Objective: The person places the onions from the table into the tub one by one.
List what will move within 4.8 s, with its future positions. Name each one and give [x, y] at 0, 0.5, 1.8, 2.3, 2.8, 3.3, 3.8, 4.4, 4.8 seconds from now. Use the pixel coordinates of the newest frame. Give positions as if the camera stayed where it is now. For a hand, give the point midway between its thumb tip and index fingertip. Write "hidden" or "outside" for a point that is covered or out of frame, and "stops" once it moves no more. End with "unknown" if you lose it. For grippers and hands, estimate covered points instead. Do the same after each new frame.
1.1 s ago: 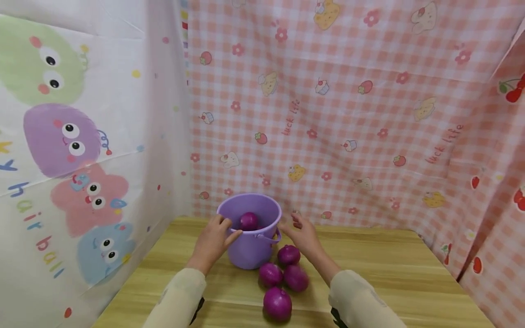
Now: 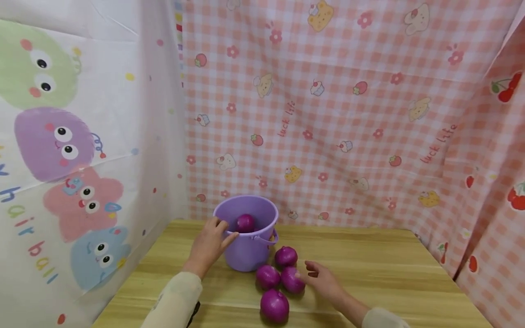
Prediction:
purple onion: [293, 279] [292, 278] [295, 273] [299, 259] [295, 243] [285, 226] [275, 219] [265, 212] [260, 209]
right hand: [297, 263] [294, 270] [294, 265] [298, 253] [293, 238] [284, 221] [273, 214] [263, 207] [259, 205]

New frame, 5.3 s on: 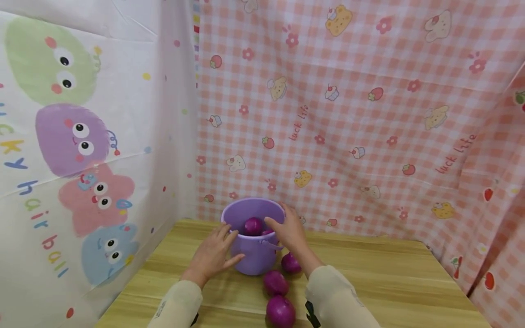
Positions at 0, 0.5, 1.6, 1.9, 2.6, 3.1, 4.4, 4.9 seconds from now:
purple onion: [281, 312] [281, 312] [281, 312] [280, 311] [280, 310] [281, 310] [278, 296] [280, 282]
left hand: [241, 240] [241, 240] [236, 224] stops
right hand: [272, 208] [285, 219] [280, 281] [280, 294] [280, 300] [279, 301] [276, 286] [280, 273]

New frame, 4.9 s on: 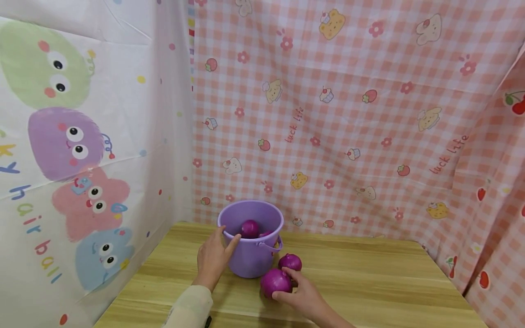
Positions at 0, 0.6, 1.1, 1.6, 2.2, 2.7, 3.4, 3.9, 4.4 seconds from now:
purple onion: [276, 284] [281, 264] [281, 247] [278, 225] [272, 215] hidden hidden hidden hidden
right hand: [276, 275] [278, 257] [279, 239] [275, 220] [269, 209] [273, 209] [286, 223] [290, 244] [283, 263]

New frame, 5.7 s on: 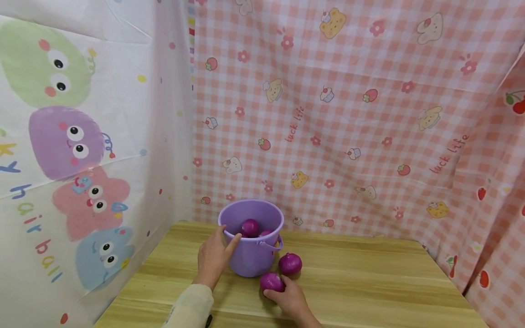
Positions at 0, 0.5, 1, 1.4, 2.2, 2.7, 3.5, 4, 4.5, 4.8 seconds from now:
purple onion: [272, 284] [272, 285] [276, 280] [286, 268] [300, 244] [298, 226] [274, 215] [257, 234] stops
right hand: [272, 277] [272, 277] [276, 272] [284, 262] [297, 240] [295, 222] [270, 212] [264, 211] [275, 211] [283, 215]

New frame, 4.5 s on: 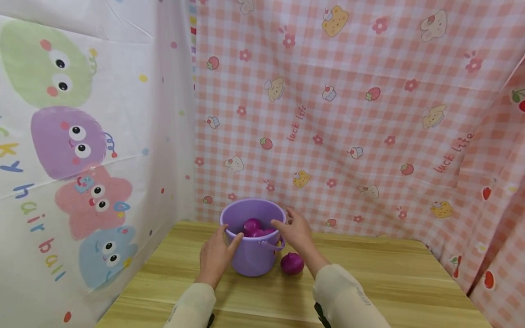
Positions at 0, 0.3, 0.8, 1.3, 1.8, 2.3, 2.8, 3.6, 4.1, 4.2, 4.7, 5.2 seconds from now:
purple onion: [292, 263] [292, 263] [292, 263] [292, 263] [292, 262] [292, 262] [291, 260] [291, 258] [299, 251] [302, 244] [301, 219] [285, 209]
right hand: [277, 211] [285, 215] [295, 231] [297, 248] [295, 253] [293, 255] [294, 254] [290, 255] [297, 248] [299, 242] [298, 217] [285, 206]

